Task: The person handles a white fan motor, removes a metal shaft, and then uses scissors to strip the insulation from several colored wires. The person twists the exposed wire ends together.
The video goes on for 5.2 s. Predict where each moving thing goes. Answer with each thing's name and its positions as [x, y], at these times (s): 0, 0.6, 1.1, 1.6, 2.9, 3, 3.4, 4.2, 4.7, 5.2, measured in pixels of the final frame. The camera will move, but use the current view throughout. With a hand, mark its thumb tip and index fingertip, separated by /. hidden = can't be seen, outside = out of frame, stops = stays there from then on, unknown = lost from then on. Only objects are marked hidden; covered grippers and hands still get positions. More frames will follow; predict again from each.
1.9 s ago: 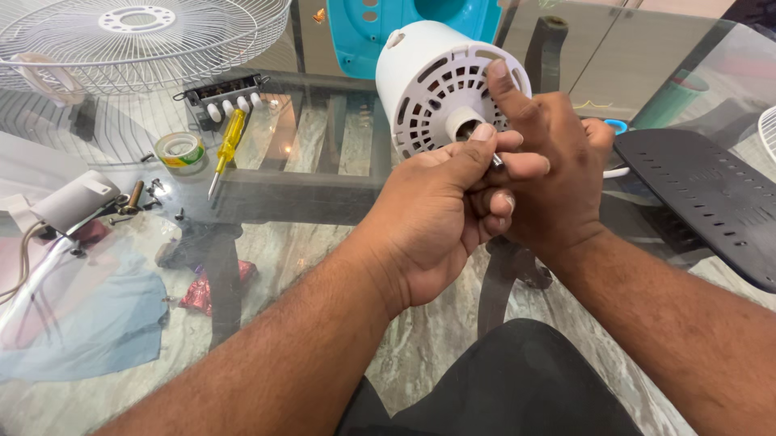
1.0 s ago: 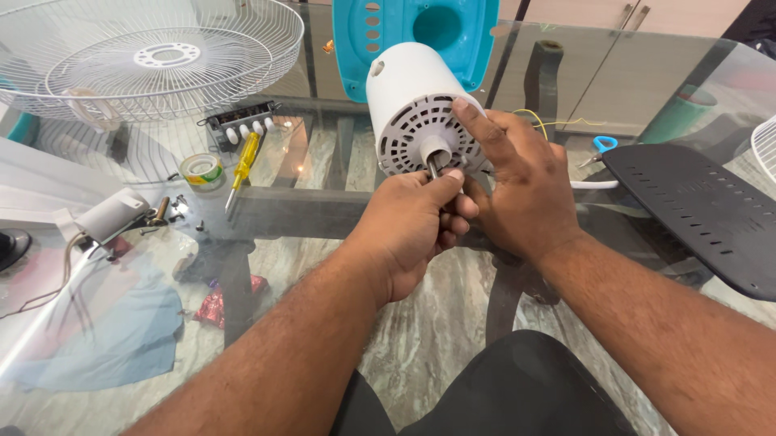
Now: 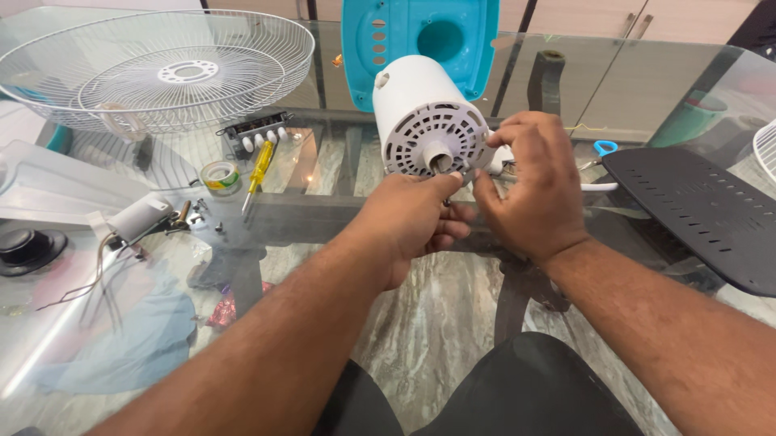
white cylindrical capacitor with wires: [139, 217] [139, 217] [139, 217] [150, 182] [165, 172] [165, 172] [165, 172] [166, 187] [162, 139] [199, 139]
left hand: [455, 177]/[465, 197] [207, 202]/[199, 188] [146, 242]/[144, 218] [167, 246]/[156, 203] [167, 241]/[157, 221] [163, 237]/[151, 230] [150, 206]/[119, 158] [119, 224]/[113, 224] [127, 144]/[130, 157] [153, 192]/[153, 159]
right hand: [483, 175]/[498, 142] [364, 231]/[369, 212] [262, 232]/[263, 185] [266, 239]/[260, 194] [265, 239]/[266, 197] stops

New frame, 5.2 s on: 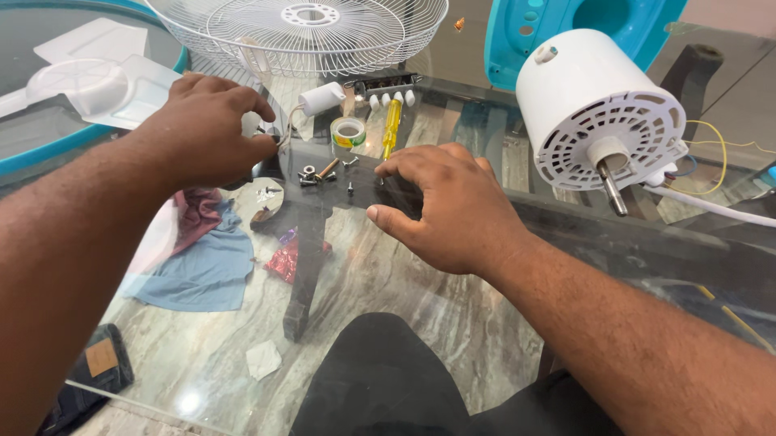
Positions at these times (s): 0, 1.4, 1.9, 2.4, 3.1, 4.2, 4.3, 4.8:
bolt with white wing knob: [257, 125] [275, 148] hidden hidden hidden hidden hidden hidden
left hand: [269, 148]/[270, 114] [245, 154]/[264, 143] [275, 137]/[287, 133] [245, 162]/[243, 162] [327, 198]/[320, 186] [302, 192]/[294, 190] [301, 187]/[292, 183] [286, 179]/[270, 166]
right hand: [377, 217]/[384, 178] [377, 218]/[384, 178] [376, 220]/[386, 179] [377, 221]/[385, 181] [377, 222]/[387, 182] [354, 266]/[347, 203] [353, 259]/[350, 195] [401, 265]/[410, 235]

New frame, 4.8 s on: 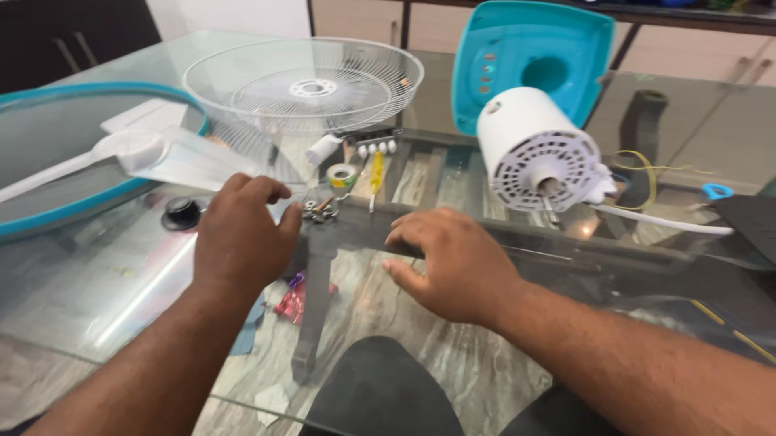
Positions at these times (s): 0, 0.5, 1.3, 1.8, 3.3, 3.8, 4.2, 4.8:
thin metal pin: [543, 254] [558, 256] [579, 259] hidden hidden hidden hidden hidden
left hand: [298, 205]/[285, 197] [290, 209]/[278, 200] [303, 219]/[296, 197] [306, 223]/[301, 220] [562, 213]/[547, 237] [523, 193]/[534, 203] [520, 173]/[550, 183] [520, 172]/[553, 171]
right hand: [389, 266]/[397, 244] [505, 326]/[489, 292] [610, 266]/[612, 266] [613, 267]/[612, 269] [609, 276]/[614, 278] [642, 243]/[623, 242] [533, 223]/[600, 153] [524, 207]/[592, 137]

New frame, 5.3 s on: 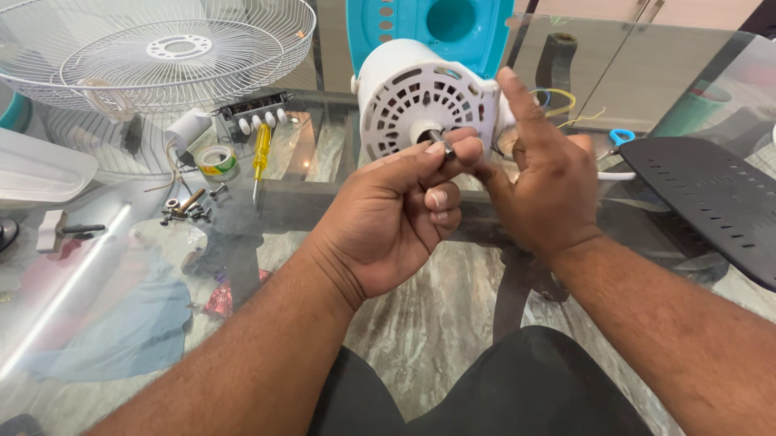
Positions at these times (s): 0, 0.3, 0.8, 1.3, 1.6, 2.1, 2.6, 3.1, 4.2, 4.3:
white fan motor: [421, 104] [423, 105] [415, 106] [406, 107] [404, 115] [421, 119] [423, 118] [435, 108] [373, 101] [373, 102]
left hand: [434, 145]/[466, 140] [431, 142]/[470, 134] [449, 170]/[436, 199] [442, 154]/[402, 188] [449, 155]/[397, 189] [445, 155]/[355, 101] [458, 144]/[424, 121] [473, 135]/[435, 125] [331, 127]/[331, 123] [326, 127]/[327, 123]
right hand: [458, 170]/[508, 78] [456, 180]/[503, 82] [452, 188]/[487, 92] [443, 189]/[482, 88] [434, 189]/[487, 91] [446, 188]/[501, 111] [438, 191]/[492, 97] [446, 187]/[510, 85] [487, 190]/[491, 165] [485, 187]/[498, 178]

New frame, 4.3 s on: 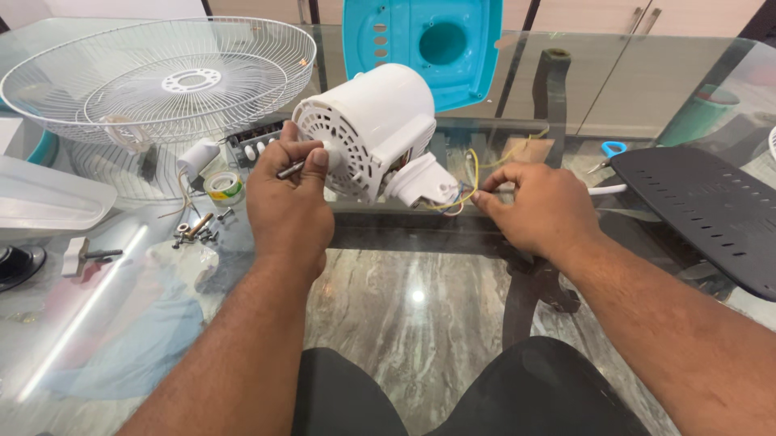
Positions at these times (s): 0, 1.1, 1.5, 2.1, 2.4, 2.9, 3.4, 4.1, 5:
white fan motor: [367, 128] [350, 133] [350, 133] [350, 133] [350, 133] [350, 133] [369, 112] [356, 118] [349, 119]
black perforated base plate: [706, 212] [706, 212] [706, 212] [706, 212] [706, 212] [649, 169] [654, 135] [676, 168] [676, 168]
white sleeved wire bundle: [600, 190] [589, 211] [589, 211] [589, 211] [589, 211] [589, 211] [595, 259] hidden [538, 219]
yellow wire: [477, 167] [477, 167] [477, 167] [477, 167] [477, 167] [477, 167] [477, 167] [362, 224] [471, 225]
thin metal pin: hidden hidden hidden [176, 210] [171, 212] [163, 216] [155, 220] stops
left hand: [324, 154]/[324, 150] [422, 292]/[406, 266] [287, 271]/[283, 261] [158, 225]/[140, 211] [324, 192]/[313, 184] [470, 210]/[463, 162] [411, 228]/[424, 233] [473, 275]/[480, 284] [364, 197]/[295, 161]
right hand: [479, 202]/[492, 193] [398, 172]/[331, 250] [348, 160]/[308, 211] [296, 245]/[298, 244] [427, 224]/[436, 217] [635, 234]/[656, 197] [664, 178]/[673, 158] [488, 292]/[461, 216] [550, 226]/[561, 220]

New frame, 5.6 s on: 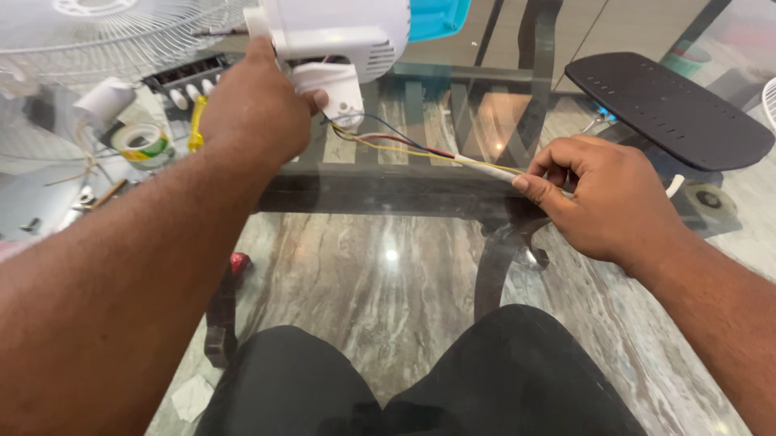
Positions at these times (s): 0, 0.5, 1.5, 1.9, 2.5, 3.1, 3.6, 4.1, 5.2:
white fan motor: [333, 30] [348, 40] [342, 9] stops
white sleeved wire bundle: [509, 177] [508, 188] [425, 212] [403, 196] [442, 237] [428, 288] [423, 311] [436, 213] [414, 239]
yellow wire: [449, 157] [440, 147] [402, 200] [389, 184] [453, 177] [455, 165] [456, 133] [445, 133] [427, 148]
left hand: [321, 97]/[267, 58] [325, 72]/[264, 33] [346, 185]/[344, 178] [324, 179]/[329, 164] [413, 209]/[407, 194] [373, 205]/[371, 164] [335, 247]/[334, 223] [364, 201]/[346, 199] [322, 167]/[288, 164]
right hand: [517, 186]/[536, 184] [529, 203]/[529, 192] [471, 225]/[465, 199] [471, 221]/[465, 180] [426, 260]/[448, 126] [516, 165]/[500, 180] [558, 143]/[550, 155] [543, 145]/[509, 159] [482, 242]/[489, 233]

